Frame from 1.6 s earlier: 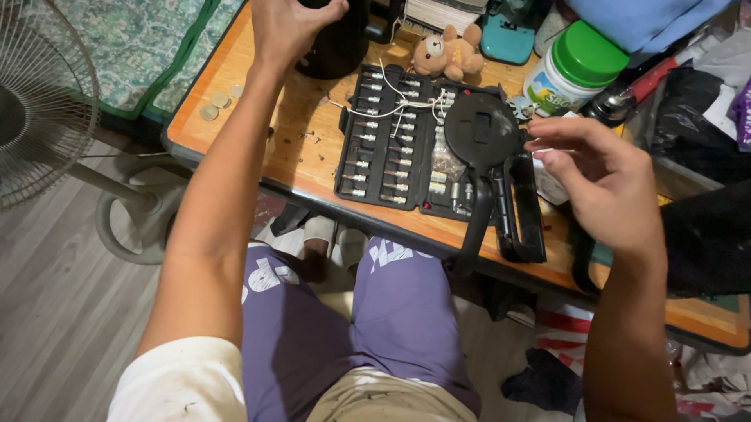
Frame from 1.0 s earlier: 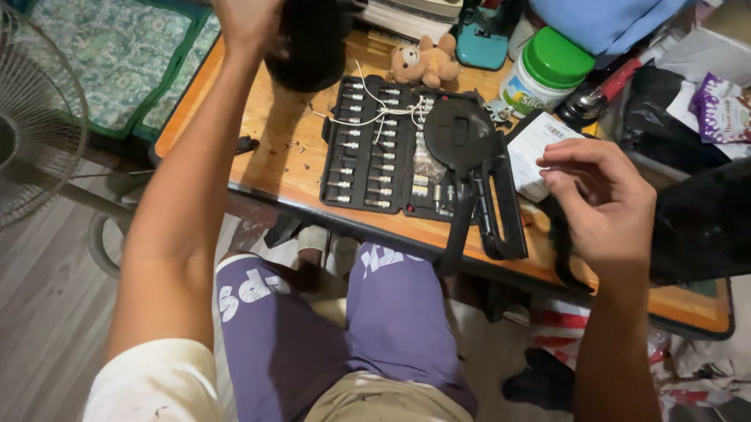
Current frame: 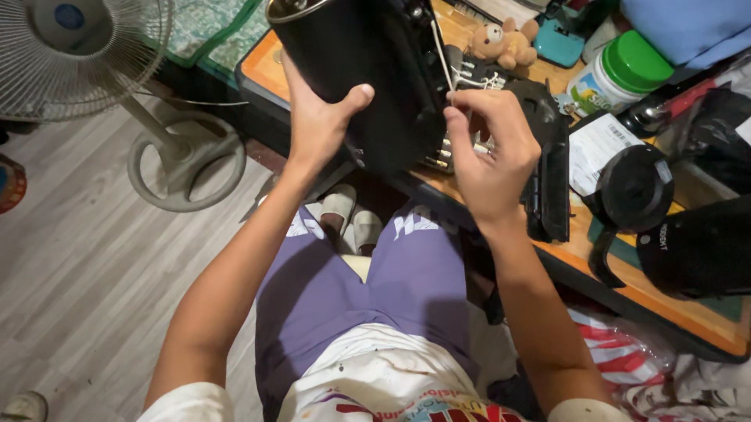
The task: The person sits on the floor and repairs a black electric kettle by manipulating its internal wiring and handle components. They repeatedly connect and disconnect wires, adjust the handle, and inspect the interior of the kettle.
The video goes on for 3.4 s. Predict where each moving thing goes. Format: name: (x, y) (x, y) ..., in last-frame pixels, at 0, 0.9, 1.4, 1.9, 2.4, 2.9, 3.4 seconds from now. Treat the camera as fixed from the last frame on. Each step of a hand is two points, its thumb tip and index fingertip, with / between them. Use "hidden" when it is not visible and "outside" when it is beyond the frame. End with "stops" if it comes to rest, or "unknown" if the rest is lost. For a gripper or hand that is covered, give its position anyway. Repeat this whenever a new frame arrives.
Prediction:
black electric kettle body: (364, 73) (327, 98) (328, 98) (326, 100) stops
white kettle wire: (444, 59) (405, 104) (405, 104) (406, 108) (406, 112) stops
left hand: (369, 89)/(312, 31) (336, 120)/(268, 60) (336, 123)/(267, 60) (337, 124)/(266, 60) (338, 127)/(270, 67) (341, 131)/(273, 73) (343, 137)/(265, 75)
right hand: (452, 107)/(458, 100) (426, 132)/(425, 131) (425, 137)/(422, 137) (425, 142)/(421, 141) (423, 143)/(421, 142) (420, 142)/(420, 143) (408, 133)/(419, 129)

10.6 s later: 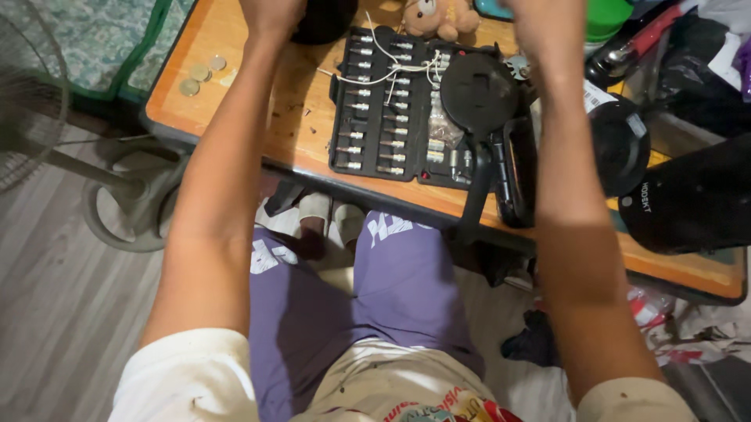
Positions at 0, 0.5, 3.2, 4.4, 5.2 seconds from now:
black electric kettle body: hidden (342, 9) hidden outside outside
right hand: outside/(513, 3) (431, 2)/(434, 11) outside (329, 206)/(320, 196) (244, 272)/(230, 260)

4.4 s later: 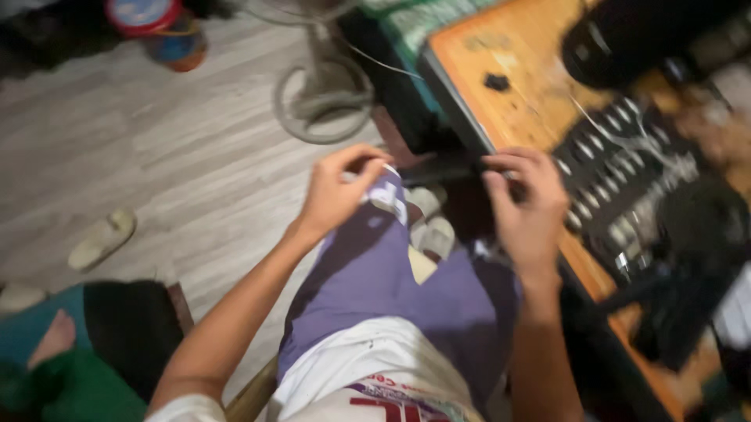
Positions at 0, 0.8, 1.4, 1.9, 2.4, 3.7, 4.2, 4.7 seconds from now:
black electric kettle body: (640, 29) (640, 29) (640, 29) (592, 7) outside outside outside outside
white kettle wire: (717, 32) (717, 32) (717, 32) (717, 32) (699, 45) outside (702, 36) (677, 48)
left hand: (383, 163)/(387, 160) (334, 166)/(335, 169) (292, 153)/(288, 143) (573, 25)/outside (611, 9)/outside (604, 5)/outside (598, 7)/outside outside
right hand: (492, 172)/(494, 159) (392, 177)/(391, 161) (383, 158)/(381, 133) (691, 115)/(696, 105) (665, 70)/(668, 64) (693, 28)/(692, 31) (671, 76)/(684, 68) (485, 288)/(487, 279)

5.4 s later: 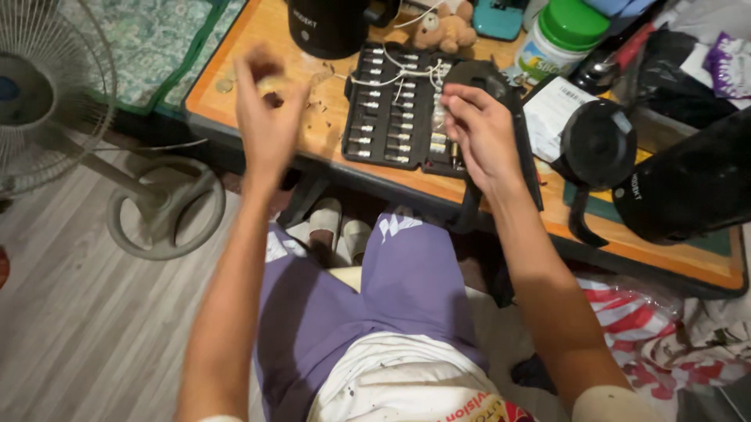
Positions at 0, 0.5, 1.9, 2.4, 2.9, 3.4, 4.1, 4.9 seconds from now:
black electric kettle body: (329, 19) outside outside outside outside (337, 3) (286, 160) (270, 284)
white kettle wire: (420, 16) (420, 16) outside outside (397, 3) (399, 24) (386, 217) (336, 310)
left hand: (306, 91)/(266, 54) (358, 9)/outside outside outside outside outside (329, 187)/(255, 131) (307, 302)/(259, 273)
right hand: (453, 100)/(447, 91) (440, 99)/(434, 83) outside outside (425, 60)/(427, 51) (421, 225)/(417, 223) (424, 216)/(434, 198) (356, 293)/(351, 290)

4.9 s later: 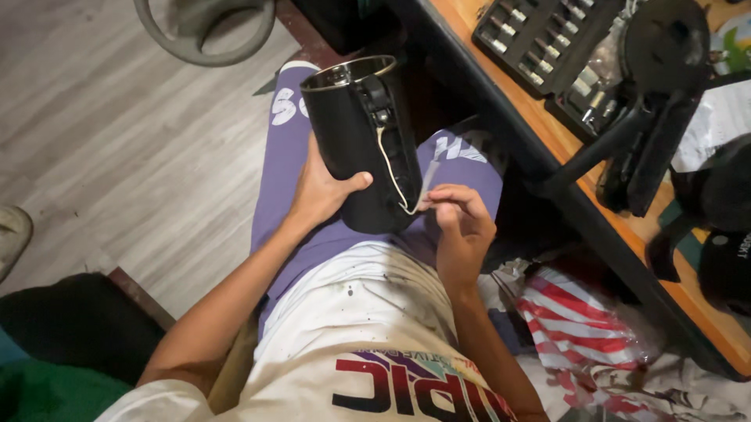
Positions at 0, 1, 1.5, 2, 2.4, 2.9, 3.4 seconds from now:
white kettle wire: (407, 205) (422, 201) (423, 197) (421, 196) (420, 195) (421, 194) (417, 179)
left hand: (372, 178)/(333, 120) (382, 183)/(339, 123) (386, 186)/(341, 122) stops
right hand: (441, 201)/(438, 195) (432, 182)/(438, 168) (427, 176)/(435, 178) (427, 177)/(435, 182) (426, 178)/(433, 183) (426, 179)/(431, 182) (414, 187)/(421, 184)

